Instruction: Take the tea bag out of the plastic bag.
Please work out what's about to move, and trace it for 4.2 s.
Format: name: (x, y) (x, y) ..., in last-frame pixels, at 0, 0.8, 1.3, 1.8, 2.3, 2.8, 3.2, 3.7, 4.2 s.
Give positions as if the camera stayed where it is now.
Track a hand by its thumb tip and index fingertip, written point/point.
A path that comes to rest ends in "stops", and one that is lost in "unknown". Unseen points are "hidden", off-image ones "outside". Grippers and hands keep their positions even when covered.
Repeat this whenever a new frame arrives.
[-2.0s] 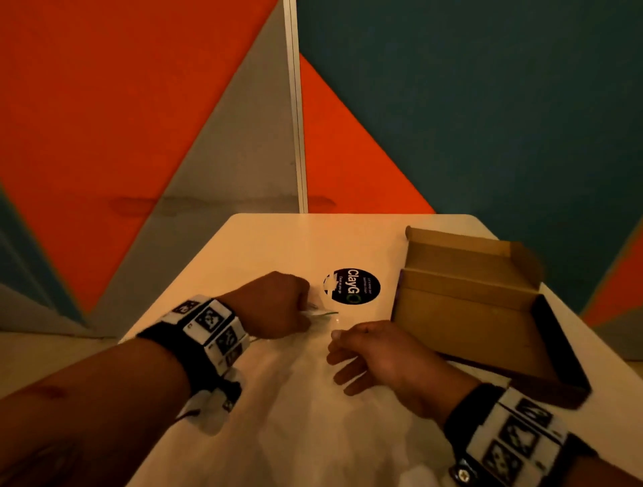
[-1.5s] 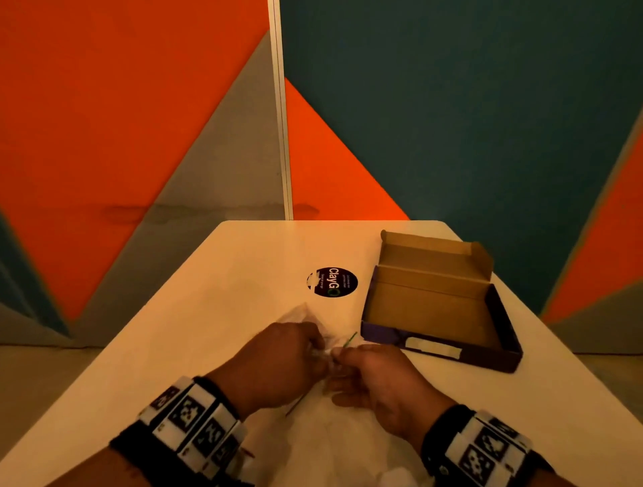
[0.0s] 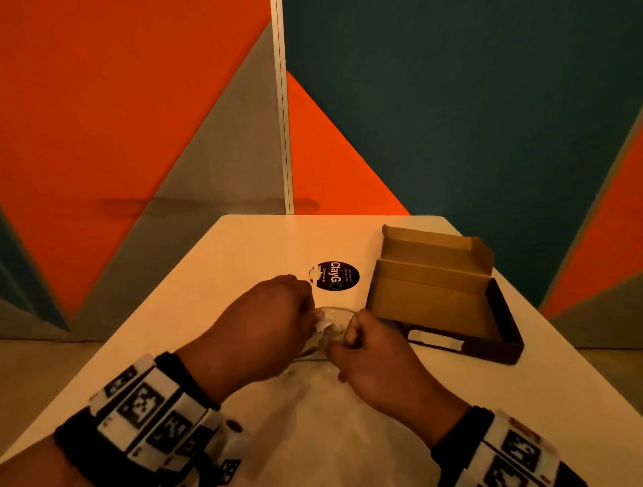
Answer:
clear plastic zip bag: (328, 333) (328, 348) (319, 351) (300, 346) (281, 346) (271, 349) (269, 354) (234, 330) (234, 330)
white tea bags with strings: hidden hidden hidden hidden (320, 338) (334, 374) (330, 355) (312, 330) (264, 327)
left hand: (322, 307)/(310, 316) (323, 350)/(350, 305) (298, 399)/(325, 325) (286, 391)/(306, 331) (262, 392)/(283, 332) (261, 388)/(276, 330) (260, 394)/(280, 331) (311, 322)/(295, 329) (253, 317)/(261, 309)
right hand: (324, 339)/(345, 344) (324, 363)/(316, 315) (331, 359)/(326, 332) (324, 356)/(308, 327) (325, 324)/(321, 324) (330, 327)/(306, 317) (336, 305)/(310, 309) (328, 279)/(305, 272) (368, 269)/(371, 256)

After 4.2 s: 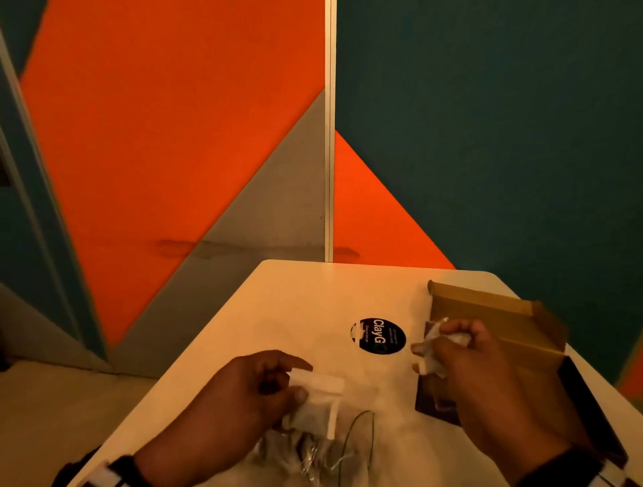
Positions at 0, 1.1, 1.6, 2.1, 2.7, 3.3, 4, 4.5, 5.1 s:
white tea bags with strings: (314, 404) (246, 354) (305, 406) (312, 371) (385, 378) (362, 376) (351, 400) (323, 389) (343, 412)
left hand: (304, 392)/(313, 383) (247, 330)/(254, 339) (317, 374)/(315, 378) (312, 354)/(308, 347) (291, 359)/(309, 365) (345, 357)/(351, 374) (347, 365)/(352, 379) (322, 360)/(331, 374) (344, 377)/(348, 382)
right hand: (428, 343)/(432, 329) (419, 358)/(418, 375) (338, 373)/(335, 390) (357, 367)/(350, 389) (379, 380)/(367, 335) (368, 391)/(349, 348) (354, 370)/(354, 379) (390, 397)/(389, 403) (346, 384)/(343, 376)

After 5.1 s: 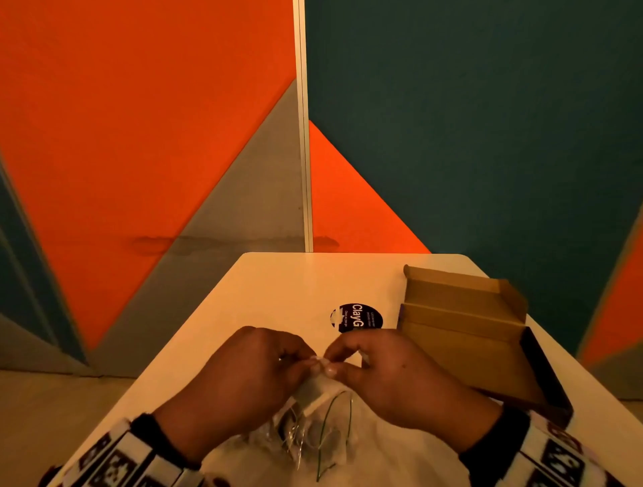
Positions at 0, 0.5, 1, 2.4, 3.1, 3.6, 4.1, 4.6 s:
white tea bags with strings: (318, 389) (301, 367) (319, 381) (350, 372) (360, 368) (359, 379) (341, 371) (340, 364)
left hand: (317, 357)/(322, 361) (293, 344)/(301, 350) (301, 351)/(311, 332) (362, 377)/(357, 356) (345, 345)/(363, 365) (364, 359)/(367, 364) (348, 351)/(350, 362) (342, 340)/(347, 351)
right hand: (319, 363)/(317, 356) (375, 343)/(372, 338) (336, 364)/(332, 367) (358, 355)/(366, 328) (376, 354)/(372, 348) (373, 374)/(364, 374) (395, 382)/(388, 359) (399, 393)/(396, 393)

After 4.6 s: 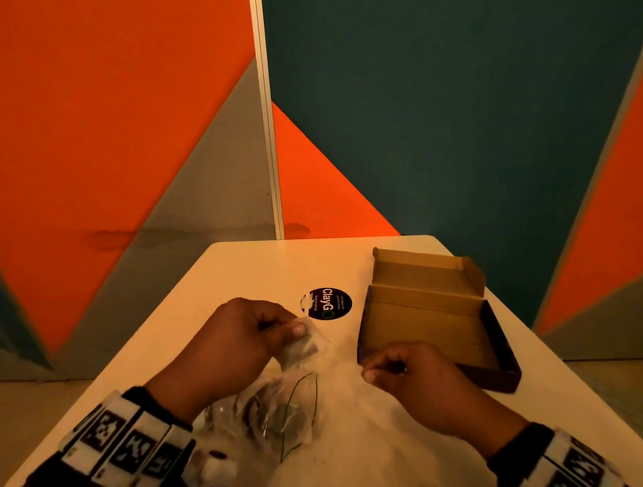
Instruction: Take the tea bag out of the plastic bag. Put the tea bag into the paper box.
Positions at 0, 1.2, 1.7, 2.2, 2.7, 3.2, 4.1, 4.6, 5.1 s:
clear plastic zip bag: (266, 415) (266, 415) (266, 415) (266, 415) (269, 404) (269, 384) (277, 395) stops
white tea bags with strings: (300, 346) (307, 365) (313, 344) (323, 343) (382, 268) (387, 288) (386, 302) stops
left hand: (300, 323)/(306, 334) (316, 347)/(330, 325) (311, 342)/(309, 288) (304, 329)/(293, 291) (303, 414)/(288, 373) (274, 416)/(273, 372) unknown
right hand: (360, 370)/(358, 371) (319, 340)/(313, 336) (328, 329)/(342, 307) (328, 346)/(330, 338) (385, 272)/(390, 267) (390, 292)/(393, 290) (386, 305)/(394, 283) (395, 313)/(399, 292) (396, 310)/(395, 289)

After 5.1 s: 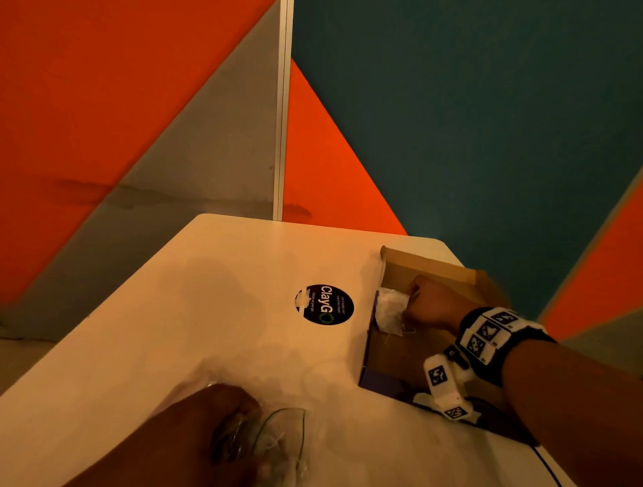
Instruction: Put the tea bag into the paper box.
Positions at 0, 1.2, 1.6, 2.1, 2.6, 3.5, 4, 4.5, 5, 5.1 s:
clear plastic zip bag: (266, 440) outside outside outside outside outside stops
white tea bags with strings: hidden hidden hidden (298, 434) (334, 415) (298, 425) (294, 440) (200, 381) (268, 437) (264, 451)
left hand: (244, 420)/(248, 394) (253, 431)/(245, 419) (257, 434)/(249, 421) (284, 450)/(250, 424) (295, 451)/(268, 408) (314, 403)/(274, 407) (304, 409)/(320, 410) (214, 359)/(215, 375) (283, 397)/(281, 406) (276, 414)/(277, 417)
right hand: (405, 324)/(407, 299) (279, 476)/(282, 462) (276, 475)/(283, 456) (301, 451)/(297, 418) (343, 405)/(337, 390) (373, 402)/(357, 398) (325, 413)/(320, 408) (379, 375)/(378, 391) (324, 397)/(317, 401) (339, 388)/(329, 397)

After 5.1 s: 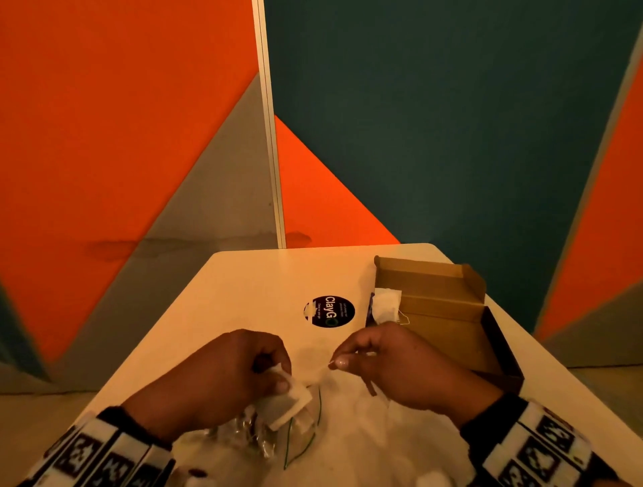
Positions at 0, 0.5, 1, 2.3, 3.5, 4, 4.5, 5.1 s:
white tea bags with strings: (284, 402) (300, 356) (347, 367) (323, 393) (316, 407) (304, 393) (347, 370) (353, 381)
left hand: (290, 378)/(291, 379) (297, 340)/(293, 334) (294, 352)/(305, 359) (328, 390)/(316, 396) (316, 399)/(302, 401) (302, 384)/(287, 382) (345, 370)/(331, 375) (319, 342)/(324, 333)
right hand: (331, 352)/(326, 361) (319, 349)/(313, 365) (341, 358)/(351, 343) (319, 374)/(317, 367) (324, 392)/(319, 383) (367, 379)/(349, 357) (350, 369)/(359, 349) (360, 359)/(349, 358)

